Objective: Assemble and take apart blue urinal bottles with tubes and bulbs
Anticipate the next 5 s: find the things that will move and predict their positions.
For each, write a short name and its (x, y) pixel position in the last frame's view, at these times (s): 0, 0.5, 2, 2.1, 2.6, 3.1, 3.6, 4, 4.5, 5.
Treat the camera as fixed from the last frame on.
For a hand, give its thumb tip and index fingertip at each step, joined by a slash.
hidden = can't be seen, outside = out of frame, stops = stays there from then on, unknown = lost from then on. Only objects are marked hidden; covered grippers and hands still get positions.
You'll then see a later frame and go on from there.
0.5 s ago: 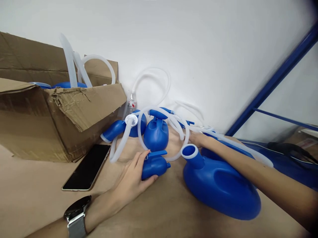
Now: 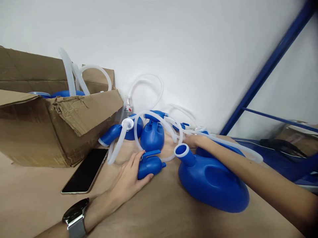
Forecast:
large blue urinal bottle: (213, 183) (213, 183) (209, 180) (209, 179) (205, 185) (205, 184) (205, 184) (207, 189) stops
translucent white tube with bottle cap: hidden (184, 134) (151, 118) (152, 118) (156, 125) (157, 124) (160, 125) (161, 128) (159, 128) (157, 130)
left hand: (149, 172)/(145, 151) (149, 171)/(144, 150) (165, 146)/(163, 128) (166, 150)/(165, 133) (178, 170)/(176, 154) (173, 173)/(180, 148) (184, 167)/(172, 147) (197, 169)/(176, 149) (193, 180)/(179, 154) (184, 181)/(180, 152)

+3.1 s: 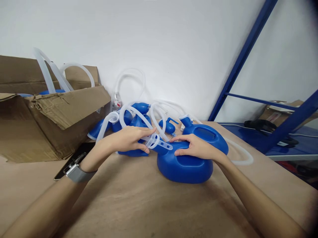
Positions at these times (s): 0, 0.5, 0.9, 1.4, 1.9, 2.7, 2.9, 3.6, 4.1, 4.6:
translucent white tube with bottle cap: (137, 113) (140, 114) (141, 117) (140, 117) (139, 119) (141, 119) (141, 118) (142, 120) (141, 119) (144, 121)
left hand: (150, 153)/(158, 132) (160, 147)/(153, 133) (169, 146)/(156, 134) (168, 157)/(158, 138) (161, 159)/(160, 137) (169, 139)/(162, 144) (170, 139)/(163, 146) (167, 139)/(162, 144) (172, 137)/(167, 135) (153, 147)/(147, 141)
right hand: (172, 153)/(167, 143) (172, 153)/(167, 142) (174, 154)/(169, 136) (174, 156)/(166, 134) (169, 139)/(163, 136) (170, 143)/(165, 139) (169, 147)/(164, 140) (168, 148)/(165, 142) (168, 147)/(164, 142) (174, 145)/(168, 141)

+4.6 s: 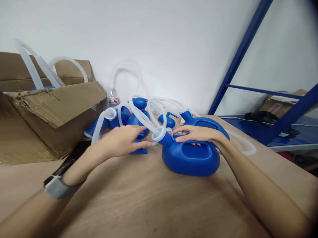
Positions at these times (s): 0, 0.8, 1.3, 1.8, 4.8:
blue urinal funnel bulb with handle: (137, 149) (137, 149) (131, 147) (130, 152) (76, 57)
large blue urinal bottle: (191, 155) (194, 153) (200, 159) (195, 161) (195, 161)
translucent white tube with bottle cap: (142, 116) (143, 117) (141, 115) (141, 115) (214, 102)
left hand: (152, 143)/(146, 137) (162, 144)/(153, 137) (123, 158)/(135, 138) (121, 159)/(136, 141) (80, 62)/(72, 57)
right hand: (174, 140)/(168, 136) (177, 151)/(166, 136) (175, 142)/(165, 137) (172, 130)/(163, 130) (230, 71)/(217, 78)

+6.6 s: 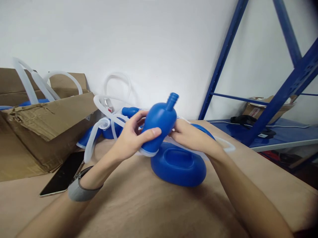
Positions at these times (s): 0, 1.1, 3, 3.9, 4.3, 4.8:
blue urinal funnel bulb with handle: (159, 125) (128, 115) hidden (118, 110) (125, 114) (126, 114)
translucent white tube with bottle cap: (191, 147) (198, 148) (220, 143) (213, 126) (218, 129) (220, 129)
left hand: (161, 128)/(157, 116) (134, 126)/(136, 102) unknown
right hand: (162, 130)/(155, 122) (172, 122)/(165, 120) (167, 123)/(156, 126) (159, 114)/(153, 119) (158, 117)/(153, 126) (157, 117)/(156, 130)

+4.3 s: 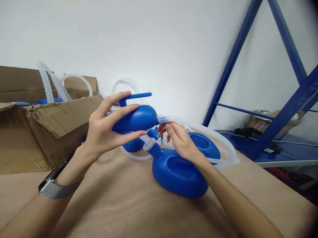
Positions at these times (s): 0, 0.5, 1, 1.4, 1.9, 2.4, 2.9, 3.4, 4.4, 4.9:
blue urinal funnel bulb with handle: (135, 118) (135, 119) (135, 119) (136, 120) (135, 119) (113, 105) (90, 96) (71, 89) (88, 101) (89, 101)
translucent white tube with bottle cap: (223, 139) (225, 140) (226, 139) (230, 141) (228, 140) (203, 121) (192, 103) (184, 92) (186, 106) (185, 108)
blue urinal funnel bulb with white rim: (153, 134) (153, 134) (153, 134) (153, 134) (153, 134) (153, 134) (153, 134) (163, 136) (186, 138) (169, 142)
translucent white tube: hidden hidden hidden hidden hidden hidden (223, 155) (227, 147) (264, 137) (235, 128)
left hand: (144, 130)/(143, 107) (145, 130)/(144, 107) (145, 130)/(143, 106) (145, 132)/(143, 107) (144, 131)/(142, 108) (126, 115)/(118, 92) unknown
right hand: (164, 123)/(158, 132) (163, 123)/(161, 135) (163, 125)/(163, 136) (161, 125)/(162, 137) (158, 124)/(155, 136) (168, 137)/(161, 135) (190, 142)/(183, 136) (198, 131)/(194, 131) (229, 123)/(224, 125) (188, 134)/(186, 132)

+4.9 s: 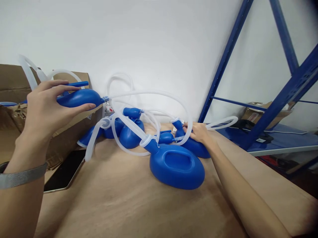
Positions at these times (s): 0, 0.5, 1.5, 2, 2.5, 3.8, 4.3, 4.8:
translucent white tube with bottle cap: (181, 102) (184, 99) (185, 99) (186, 101) (186, 102) (188, 103) stops
blue urinal funnel bulb with white rim: (166, 138) (178, 135) (185, 120) (191, 123) (199, 127) (209, 124) (205, 129) (209, 128)
translucent white tube: (230, 120) (247, 123) (232, 126) (223, 115) (214, 103) (218, 108) (218, 106) (215, 104)
left hand: (95, 101)/(81, 90) (91, 99)/(77, 87) (94, 99)/(80, 85) (95, 101)/(79, 86) (99, 104)/(85, 91) (100, 103)/(88, 89) (100, 104)/(91, 91) (101, 104)/(90, 91)
right hand: (184, 128)/(182, 127) (197, 122)/(202, 127) (197, 123)/(195, 125) unknown

